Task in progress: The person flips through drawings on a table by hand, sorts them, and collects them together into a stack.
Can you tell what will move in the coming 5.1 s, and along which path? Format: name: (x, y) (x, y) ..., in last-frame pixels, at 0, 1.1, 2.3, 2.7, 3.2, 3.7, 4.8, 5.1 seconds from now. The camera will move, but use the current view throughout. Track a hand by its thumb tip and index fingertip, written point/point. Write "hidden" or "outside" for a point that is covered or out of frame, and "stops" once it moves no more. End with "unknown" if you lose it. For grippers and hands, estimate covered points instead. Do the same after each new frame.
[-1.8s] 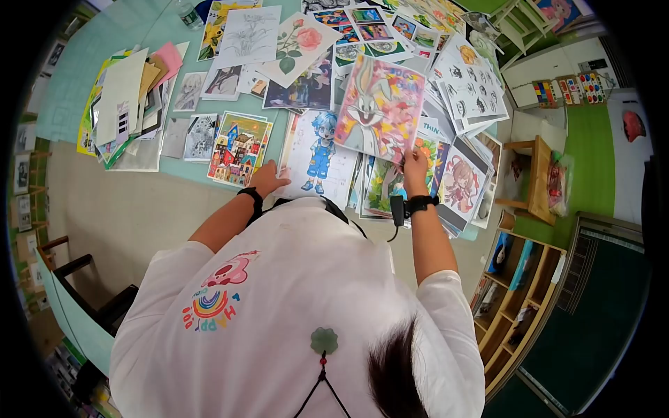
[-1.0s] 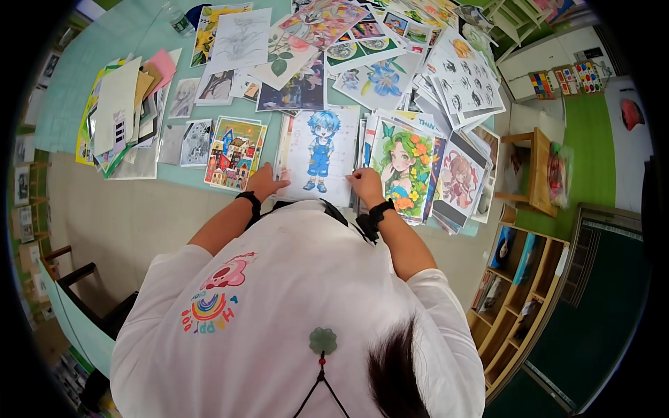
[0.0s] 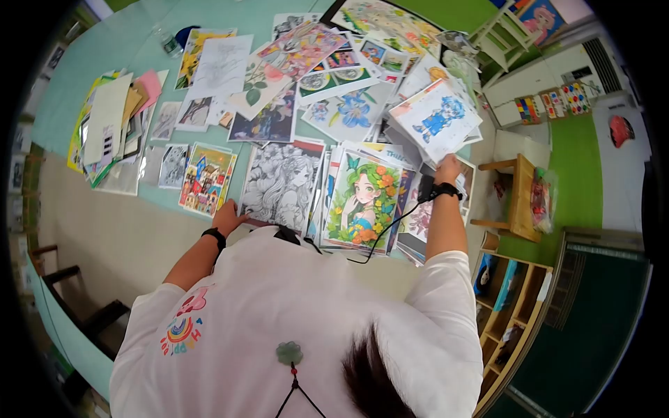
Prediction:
blue-haired boy drawing: (438, 119) (422, 96) stops
ink drawing of woman among flowers: (280, 185) (283, 190) (330, 214) (300, 223) (300, 223) hidden hidden hidden
sunflower girl drawing: hidden hidden (280, 182) (281, 181) (327, 184) (352, 202) hidden hidden
woman in yellow drawing: hidden hidden hidden hidden (267, 185) (267, 185) (358, 198) (356, 199)
right hand: (450, 153)/(445, 155) (311, 214)/(318, 209) (388, 234)/(393, 235) (309, 217)/(319, 209) (365, 220)/(366, 218) (372, 221)/(377, 219) (384, 235)/(387, 235) (351, 220)/(359, 212)

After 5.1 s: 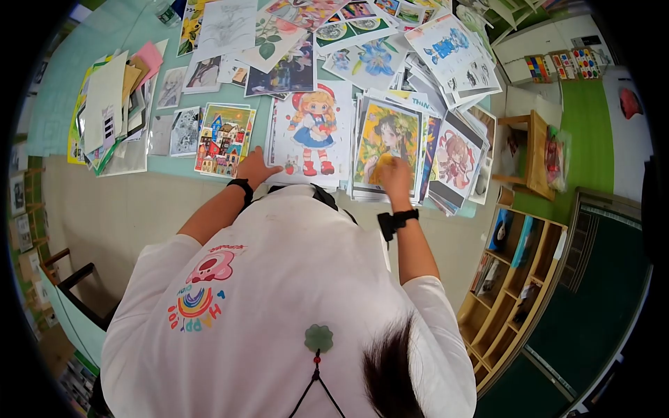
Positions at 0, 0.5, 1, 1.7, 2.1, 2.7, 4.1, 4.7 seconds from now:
red-hatted strawberry girl drawing: (310, 132) (309, 131) (389, 148) (392, 145) (392, 145) hidden hidden hidden
red opera figure drawing: hidden hidden (307, 132) (308, 130) (307, 132) (383, 147) (379, 142) (379, 142)
brown-bordered lily sketch: hidden hidden hidden hidden hidden (306, 134) (322, 129) (330, 53)
right hand: (384, 167)/(391, 159) (339, 167)/(345, 164) (413, 185)/(414, 188) (336, 169)/(343, 166) (335, 170)/(343, 170) (413, 183)/(415, 185) (362, 156)/(364, 160) (356, 94)/(354, 94)

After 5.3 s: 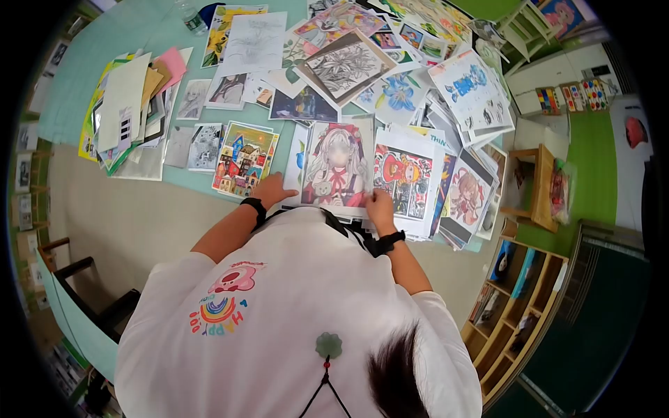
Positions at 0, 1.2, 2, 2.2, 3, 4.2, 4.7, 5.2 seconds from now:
white-haired girl with red ribbons drawing: (338, 164) (411, 181) (411, 181) (411, 181) hidden hidden hidden hidden
blue calla lily drawing: (297, 159) (325, 171) (349, 92) (359, 86) stops
pink-haired girl drawing: hidden hidden (326, 168) (326, 168) (399, 177) (417, 178) hidden hidden
girl with green braids drawing: hidden hidden hidden hidden (325, 166) (347, 171) (412, 186) (394, 199)
right hand: (368, 195)/(373, 198) (350, 202)/(352, 205) (377, 134)/(382, 131) (363, 176)/(371, 178) (423, 207)/(428, 209) (385, 188)/(386, 190) (418, 197)/(426, 192) (352, 193)/(358, 188)

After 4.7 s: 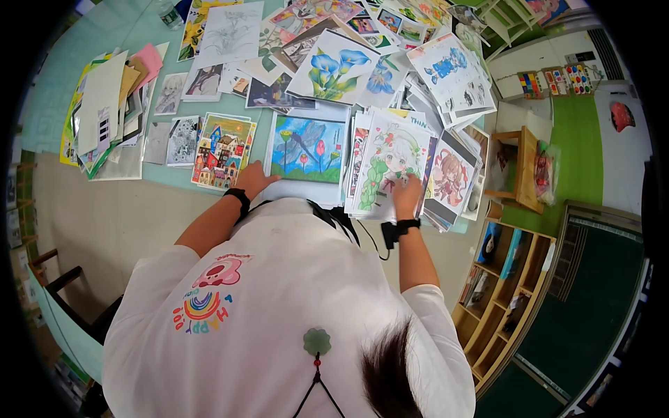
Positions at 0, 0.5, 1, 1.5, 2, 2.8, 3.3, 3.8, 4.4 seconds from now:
girl with green braids drawing: (393, 165) (374, 173) (374, 173) (374, 173) (374, 173) (374, 173) (374, 173) (374, 173) hidden
blue dragonfly painting: (306, 149) (301, 148) (389, 167) (395, 172) (396, 171) (397, 112) (303, 66) stops
black-haired youth with dragon drawing: hidden hidden (305, 152) (305, 152) (305, 152) (305, 152) (305, 152) (307, 151) (391, 169)
right hand: (400, 179)/(408, 174) (333, 178)/(339, 173) (413, 196)/(414, 198) (395, 196)/(420, 197) (418, 199)/(424, 198) (445, 149)/(446, 149) (322, 103)/(322, 103) (336, 181)/(343, 181) (417, 196)/(419, 198)

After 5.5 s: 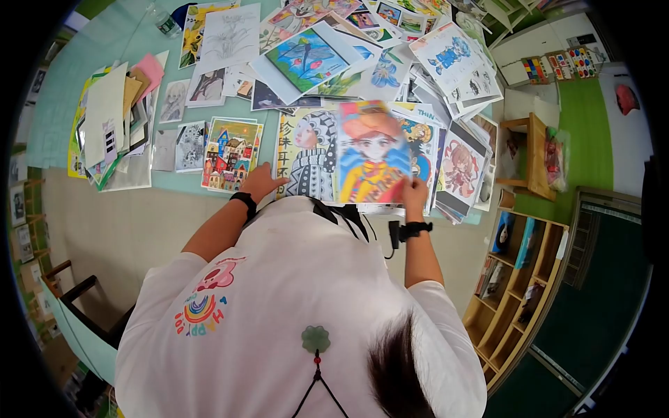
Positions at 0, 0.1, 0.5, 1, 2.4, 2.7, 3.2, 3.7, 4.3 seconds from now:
orange hat portrait: (373, 153) (398, 159) (405, 164) (405, 164) hidden hidden hidden hidden hidden
pale yellow pearl earring girl drawing: (308, 155) (308, 155) (308, 155) (314, 154) (402, 161) stops
black-and-white cartoon headscarf girl drawing: hidden hidden hidden hidden (315, 154) (315, 154) (315, 152) (318, 156) (378, 160)
right hand: (406, 176)/(408, 183) (422, 186)/(424, 194) (401, 178)/(409, 175) (341, 177)/(350, 171) (428, 192)/(430, 193) (414, 177)/(421, 178) (345, 178)/(353, 175) (349, 180)/(355, 174) (415, 181)/(417, 180)

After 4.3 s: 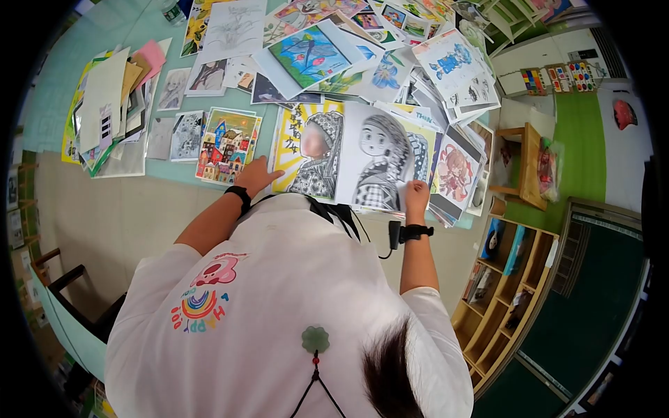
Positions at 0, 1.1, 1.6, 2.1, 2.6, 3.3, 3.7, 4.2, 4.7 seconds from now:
black-and-white cartoon headscarf girl drawing: (376, 159) (408, 158) (408, 158) hidden hidden hidden hidden hidden hidden
yellow sunburst headscarf portrait: (309, 149) (310, 148) (363, 148) (399, 161) (406, 152) (406, 152) (406, 152) hidden hidden
brown-edged polka-dot headscarf portrait: hidden hidden (306, 149) (306, 149) (309, 148) (310, 146) (358, 147) (392, 162) (392, 162)
right hand: (410, 182)/(412, 182) (335, 176)/(344, 172) (395, 176)/(397, 178) (412, 179)/(422, 176) (334, 170)/(342, 168) (343, 170)/(348, 160) (398, 166)/(397, 167) (391, 172)/(397, 163) (336, 170)/(340, 168)

